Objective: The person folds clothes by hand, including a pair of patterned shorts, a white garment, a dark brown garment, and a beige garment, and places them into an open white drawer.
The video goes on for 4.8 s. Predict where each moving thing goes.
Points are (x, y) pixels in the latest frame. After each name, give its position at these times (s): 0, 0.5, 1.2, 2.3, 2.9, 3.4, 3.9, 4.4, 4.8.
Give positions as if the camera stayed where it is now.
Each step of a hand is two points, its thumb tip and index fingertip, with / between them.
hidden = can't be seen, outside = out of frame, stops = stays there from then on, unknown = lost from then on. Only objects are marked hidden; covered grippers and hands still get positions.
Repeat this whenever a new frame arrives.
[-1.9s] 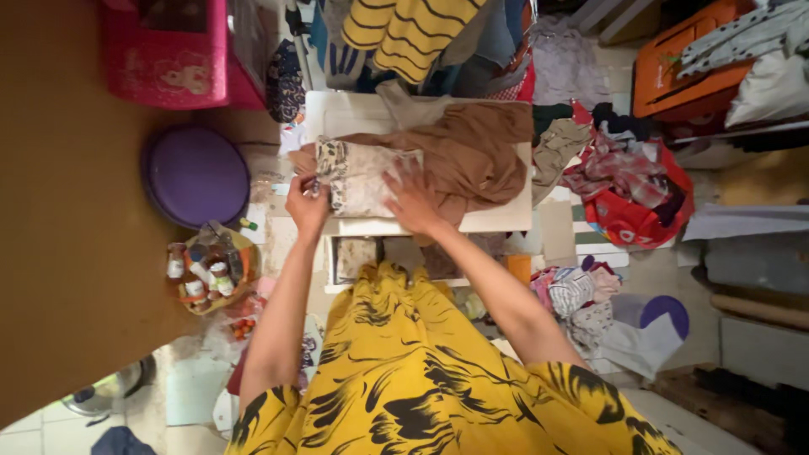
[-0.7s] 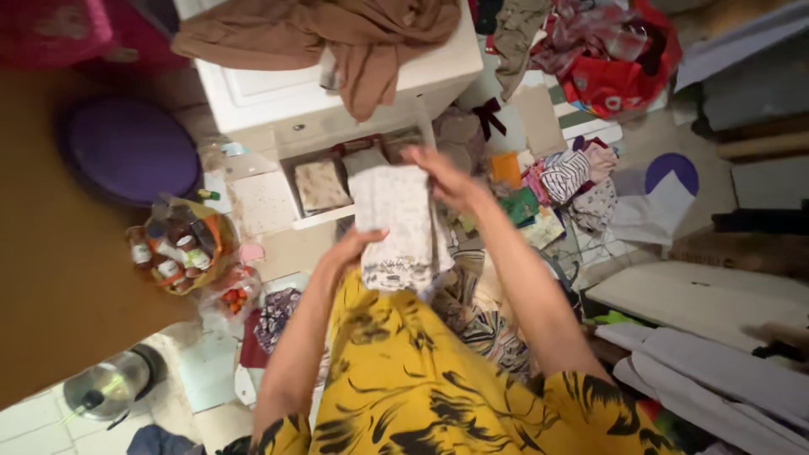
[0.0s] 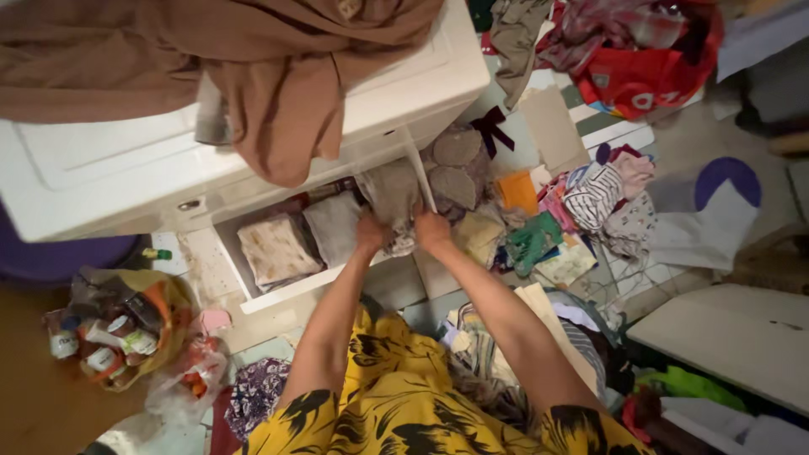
white patterned shorts: (392, 202) (390, 193) (367, 222) stops
cream sleeveless top: (212, 114) (212, 114) (212, 114) outside outside outside (208, 92) (211, 85) (174, 66)
left hand: (395, 216)/(368, 193) (395, 219)/(392, 200) (320, 193)/(321, 175) unknown
right hand: (419, 219)/(418, 198) (408, 222)/(406, 203) (341, 38)/outside (301, 10)/outside outside unknown

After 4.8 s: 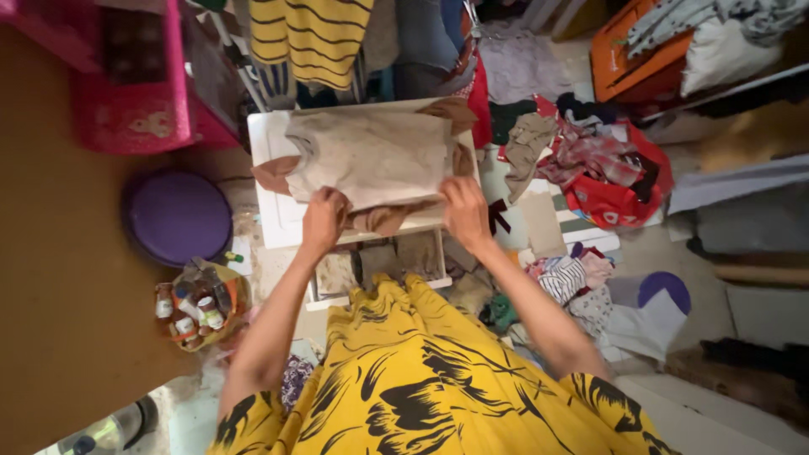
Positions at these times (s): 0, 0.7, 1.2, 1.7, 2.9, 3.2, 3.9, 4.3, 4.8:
cream sleeveless top: (370, 158) (413, 173) (400, 117) (392, 194) (407, 197) (405, 208) (393, 203) (357, 200) (360, 196)
left hand: (349, 204)/(346, 202) (398, 184)/(398, 167) (328, 117)/(313, 111) (321, 253)/(321, 246) (365, 169)/(366, 160) (356, 227)/(363, 215) (389, 216)/(386, 198) (311, 197)/(348, 192) (348, 213)/(325, 200)
right hand: (442, 197)/(440, 192) (462, 127)/(466, 126) (516, 73)/(507, 67) (476, 230)/(469, 225) (452, 165)/(448, 144) (473, 213)/(465, 200) (451, 197)/(471, 191) (361, 249)/(351, 239) (383, 225)/(374, 194)

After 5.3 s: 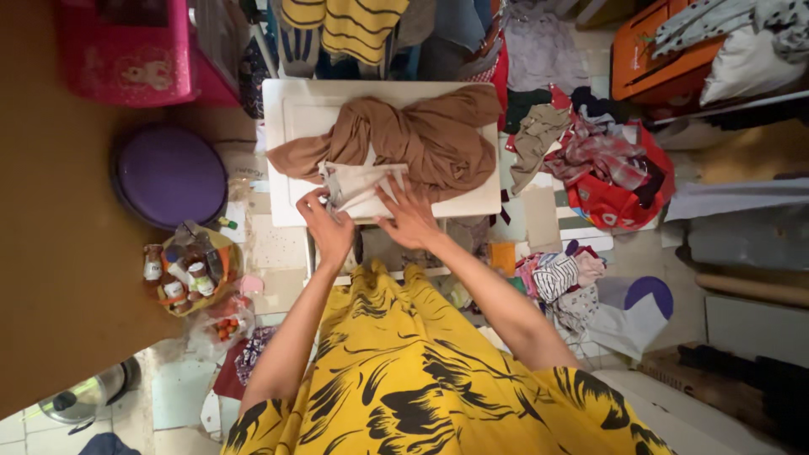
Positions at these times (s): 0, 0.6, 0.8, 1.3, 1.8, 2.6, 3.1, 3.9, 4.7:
cream sleeveless top: (363, 187) (377, 177) (393, 213) (403, 289) (384, 243) (386, 239) (381, 263) stops
brown garment: (398, 142) (398, 142) (398, 142) (398, 142) (398, 142) (398, 142) (435, 150) (488, 253) (448, 303)
left hand: (336, 213)/(321, 191) (368, 221)/(390, 226) (331, 222)/(385, 205) (379, 284)/(387, 280) (376, 260)/(369, 252) (385, 257)/(384, 244) (389, 218)/(391, 206) (322, 146)/(319, 152) (327, 164)/(351, 164)
right hand: (382, 220)/(377, 185) (398, 188)/(396, 182) (413, 233)/(405, 219) (427, 281)/(428, 270) (391, 251)/(402, 233) (400, 247)/(404, 238) (415, 214)/(412, 188) (562, 171)/(558, 145) (519, 154)/(498, 154)

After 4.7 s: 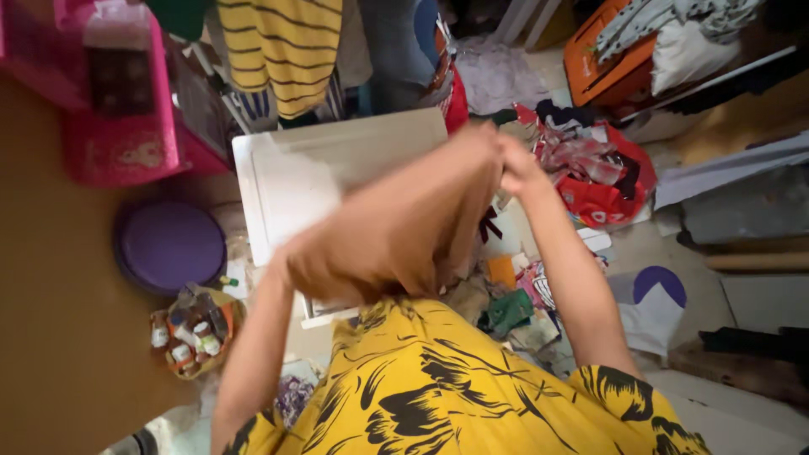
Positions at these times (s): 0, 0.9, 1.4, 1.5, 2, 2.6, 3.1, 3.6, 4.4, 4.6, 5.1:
brown garment: (398, 221) (397, 202) (352, 202) (364, 195) (376, 197) (408, 146) (415, 169) (394, 19) (383, 183) (377, 168) (380, 174)
left hand: (295, 151)/(319, 153) (269, 182)/(280, 179) (179, 145)/(160, 122) (167, 168)/(168, 133) (107, 185)/(112, 176) (339, 128)/(347, 117) (391, 185)/(391, 140) (306, 48)/(297, 26) (319, 179)/(311, 174) (339, 172)/(310, 158) (355, 185)/(355, 175)
right hand: (479, 135)/(461, 140) (503, 150)/(496, 146) (515, 181)/(504, 143) (534, 175)/(529, 146) (619, 145)/(619, 151) (466, 76)/(462, 64) (458, 113)/(438, 95) outside (432, 159)/(431, 148) (419, 165)/(429, 138) (403, 195)/(408, 180)

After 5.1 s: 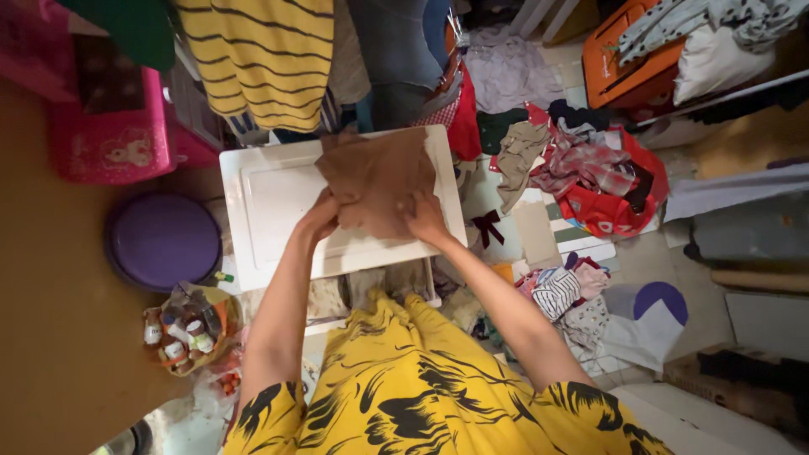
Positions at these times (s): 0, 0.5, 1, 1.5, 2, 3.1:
brown garment: (379, 181) (321, 176) (371, 202) (363, 203) (367, 219) (358, 312)
left hand: (353, 196)/(353, 185) (343, 217)/(340, 183) (370, 241)/(369, 198) (361, 232)/(322, 197) (367, 236)/(342, 197) (352, 313)/(347, 299)
right hand: (402, 206)/(408, 190) (406, 187)/(389, 186) (396, 213)/(397, 195) (379, 219)/(383, 182) (392, 239)/(377, 199) (364, 315)/(373, 282)

